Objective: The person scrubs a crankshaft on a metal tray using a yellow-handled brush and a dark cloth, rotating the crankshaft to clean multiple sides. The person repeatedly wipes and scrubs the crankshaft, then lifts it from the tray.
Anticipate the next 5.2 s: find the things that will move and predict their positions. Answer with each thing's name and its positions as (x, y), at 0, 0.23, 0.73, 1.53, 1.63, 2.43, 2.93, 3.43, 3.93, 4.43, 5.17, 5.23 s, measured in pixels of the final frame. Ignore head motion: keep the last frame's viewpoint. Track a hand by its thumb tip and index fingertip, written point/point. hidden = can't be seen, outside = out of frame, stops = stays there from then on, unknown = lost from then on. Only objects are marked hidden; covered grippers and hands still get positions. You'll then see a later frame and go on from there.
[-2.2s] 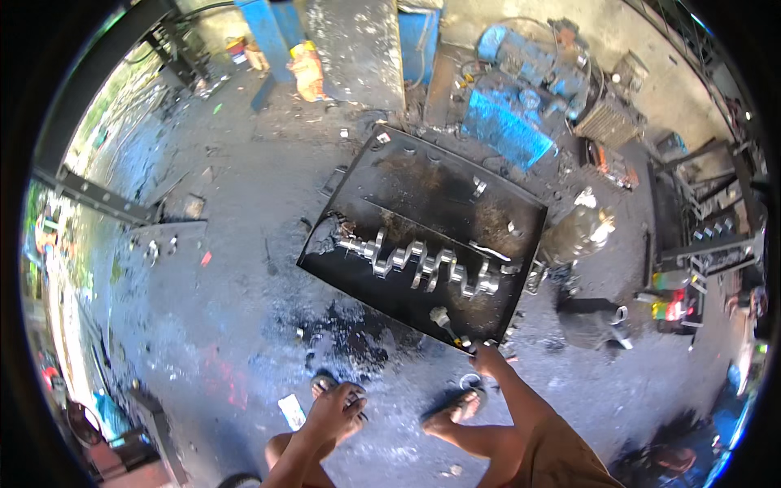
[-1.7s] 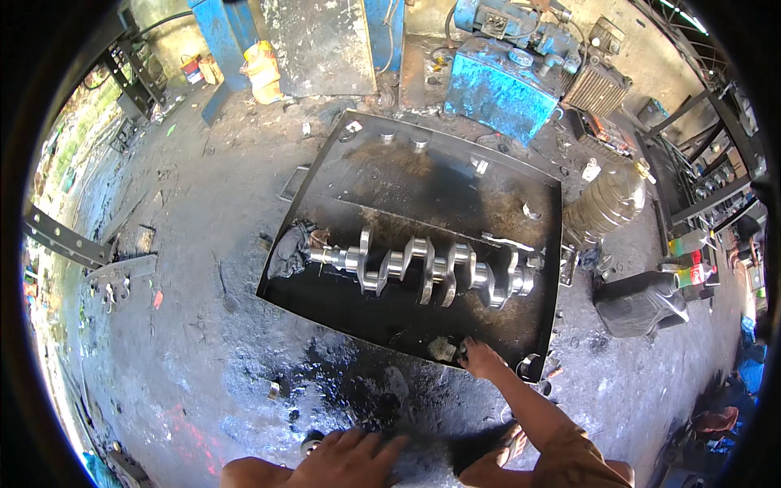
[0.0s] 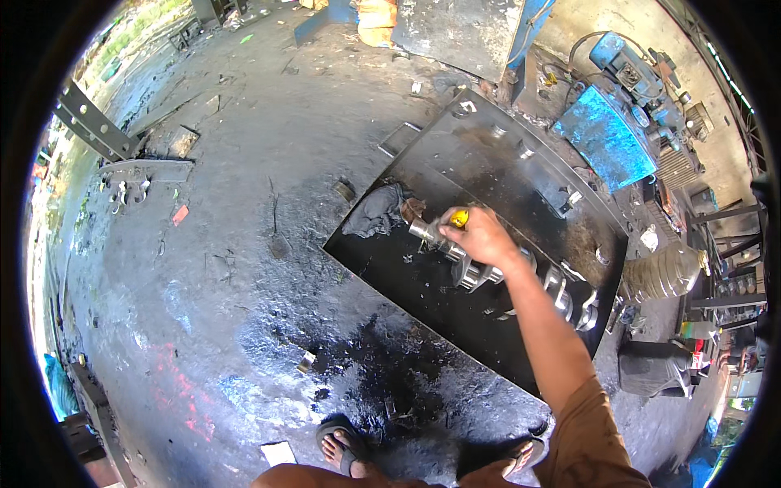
yellow-handled brush: (453, 223) (443, 208) (457, 179) (456, 300) (495, 311) (461, 214) (483, 254) (519, 245) (461, 289) (448, 268) (468, 307) (469, 300)
left hand: outside outside/(458, 487) outside (417, 211)/(417, 196) (413, 232)/(416, 212) (426, 211)/(416, 211) stops
right hand: (440, 236)/(442, 229) (436, 206)/(445, 201) (447, 181)/(451, 177) (446, 304)/(448, 293) (476, 307)/(480, 300) (449, 213)/(473, 219) (477, 252)/(481, 248) (510, 251)/(516, 249) (458, 294)/(463, 285) (440, 274)/(459, 267) (464, 311)/(471, 300) (467, 304)/(473, 292)

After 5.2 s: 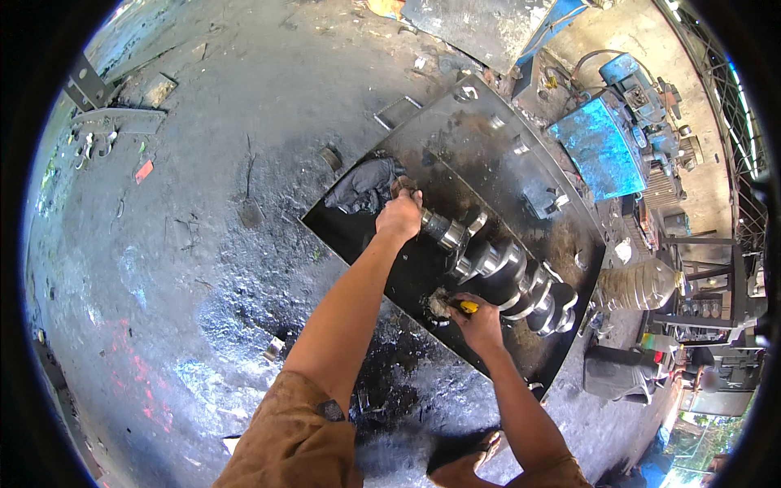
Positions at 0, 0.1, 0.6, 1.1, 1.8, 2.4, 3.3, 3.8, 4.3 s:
yellow-handled brush: (456, 305) (458, 297) (447, 205) (475, 188) (501, 249) (507, 221) (471, 302) (495, 266) (490, 246)
right hand: (449, 307)/(456, 296) (452, 300)/(458, 288) (446, 217)/(447, 206) (472, 198)/(475, 188) (495, 246)/(501, 245) (495, 219)/(500, 226) (465, 305)/(470, 299) (494, 273)/(489, 261) (485, 256)/(480, 250)

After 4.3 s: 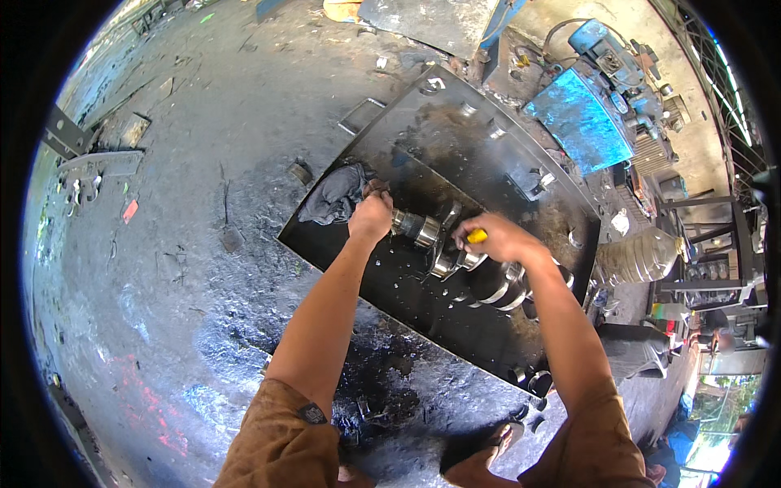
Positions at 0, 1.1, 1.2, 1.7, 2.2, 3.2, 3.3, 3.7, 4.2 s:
yellow-handled brush: (471, 238) (467, 304) (457, 313) (462, 308) (466, 292) (486, 300) (494, 274) (487, 283) (502, 272)
left hand: (386, 192)/(381, 194) (384, 189)/(378, 189) (382, 189)/(377, 191) (381, 189)/(373, 187) (379, 190)/(377, 188) (397, 203)/(384, 201) stops
right hand: (466, 248)/(461, 243) (463, 308)/(467, 300) (454, 318)/(458, 310) (456, 303)/(462, 300) (459, 290)/(464, 288) (483, 302)/(487, 294) (490, 281)/(496, 277) (479, 283)/(488, 280) (491, 266)/(499, 266)

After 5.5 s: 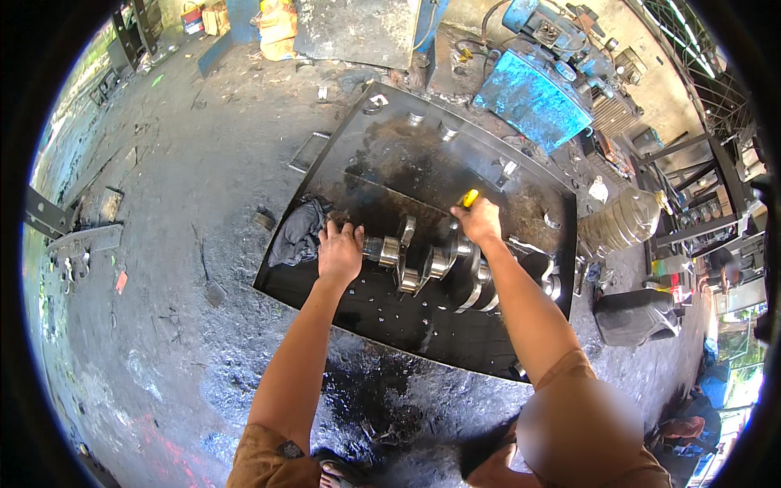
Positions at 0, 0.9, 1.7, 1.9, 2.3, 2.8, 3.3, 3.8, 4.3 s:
yellow-handled brush: (465, 207) (453, 318) (494, 286) (483, 226) (511, 227) (515, 245) (474, 276) (479, 297) (506, 323)
right hand: (453, 210)/(468, 206) (444, 319)/(451, 313) (494, 292)/(488, 281) (483, 239)/(482, 230) (505, 226)/(505, 220) (514, 251)/(513, 243) (468, 277)/(475, 268) (473, 303)/(480, 296) (500, 329)/(506, 322)

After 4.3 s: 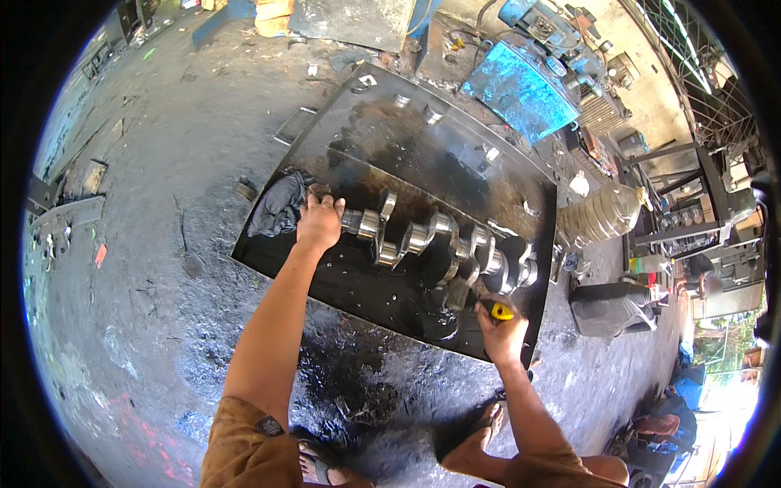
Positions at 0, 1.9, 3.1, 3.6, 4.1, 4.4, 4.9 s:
yellow-handled brush: (482, 303) (470, 213) (496, 297) (450, 305) (463, 305) (475, 307) (488, 265)
steel crankshaft: (433, 243) (431, 247) (426, 247) (420, 244) (415, 241) (420, 243) (429, 247)
left hand: (341, 200)/(328, 202) (336, 204)/(325, 205) (332, 201)/(321, 198) (324, 192)/(305, 185) (356, 204)/(326, 191) (360, 204)/(335, 196) (370, 208)/(349, 207)
right hand: (476, 308)/(482, 302) (463, 217)/(481, 215) (484, 293)/(490, 287) (449, 306)/(452, 303) (462, 301)/(465, 301) (473, 301)/(476, 299) (482, 264)/(487, 259)

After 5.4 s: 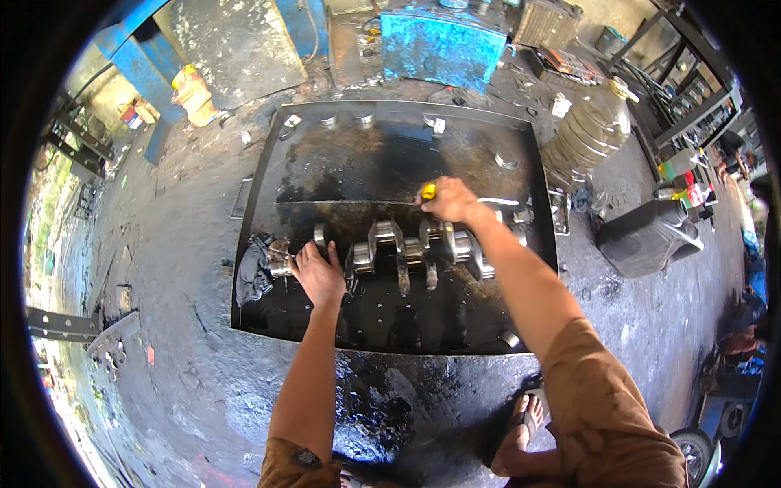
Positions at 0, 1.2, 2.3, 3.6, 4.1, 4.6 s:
yellow-handled brush: (427, 198) (472, 277) (444, 260) (466, 264) (476, 275) (492, 284)
right hand: (424, 205)/(421, 198) (470, 283)/(469, 273) (444, 268)/(443, 252) (466, 272)/(465, 262) (471, 287)/(469, 270) (489, 292)/(492, 282)

